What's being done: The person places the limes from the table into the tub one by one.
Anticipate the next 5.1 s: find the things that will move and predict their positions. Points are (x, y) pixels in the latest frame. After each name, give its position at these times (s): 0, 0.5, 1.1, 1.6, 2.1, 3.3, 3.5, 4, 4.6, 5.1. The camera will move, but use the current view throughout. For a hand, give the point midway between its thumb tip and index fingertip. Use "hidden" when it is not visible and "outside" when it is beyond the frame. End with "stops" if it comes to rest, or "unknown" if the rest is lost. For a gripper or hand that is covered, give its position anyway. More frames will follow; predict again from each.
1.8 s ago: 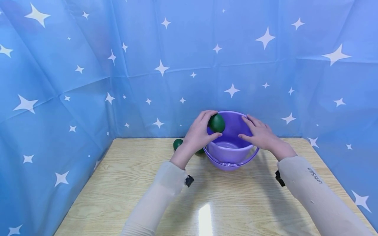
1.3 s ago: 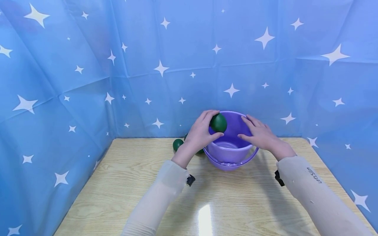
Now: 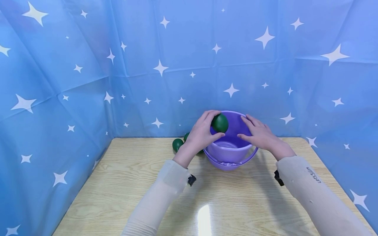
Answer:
green lime: (220, 124) (227, 143) stops

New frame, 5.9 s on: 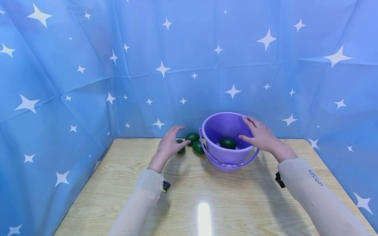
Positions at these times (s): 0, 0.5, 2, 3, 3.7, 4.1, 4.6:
left hand: (192, 134) (190, 136) (187, 140) (186, 142) stops

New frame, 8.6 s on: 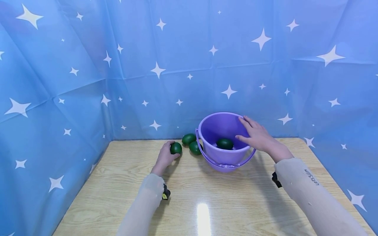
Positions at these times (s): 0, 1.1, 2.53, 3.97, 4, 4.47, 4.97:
green lime: (175, 149) (174, 147) (175, 140) (176, 137) stops
left hand: (181, 147) (179, 145) (180, 139) (181, 136) stops

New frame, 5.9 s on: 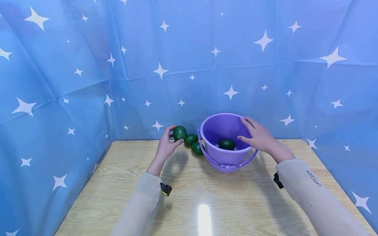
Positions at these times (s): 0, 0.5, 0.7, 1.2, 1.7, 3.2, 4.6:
green lime: (180, 134) (181, 132) (181, 131) (183, 130) (185, 129) (193, 129) (199, 128)
left hand: (184, 132) (185, 131) (185, 130) (188, 129) (190, 128) (199, 128) (204, 128)

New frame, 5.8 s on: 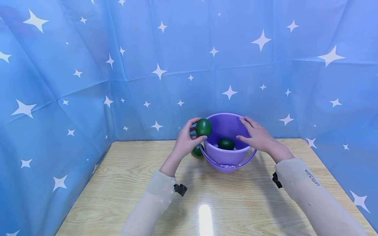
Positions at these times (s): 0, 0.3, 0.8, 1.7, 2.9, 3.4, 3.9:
left hand: (209, 127) (210, 128) (211, 128) (214, 128) stops

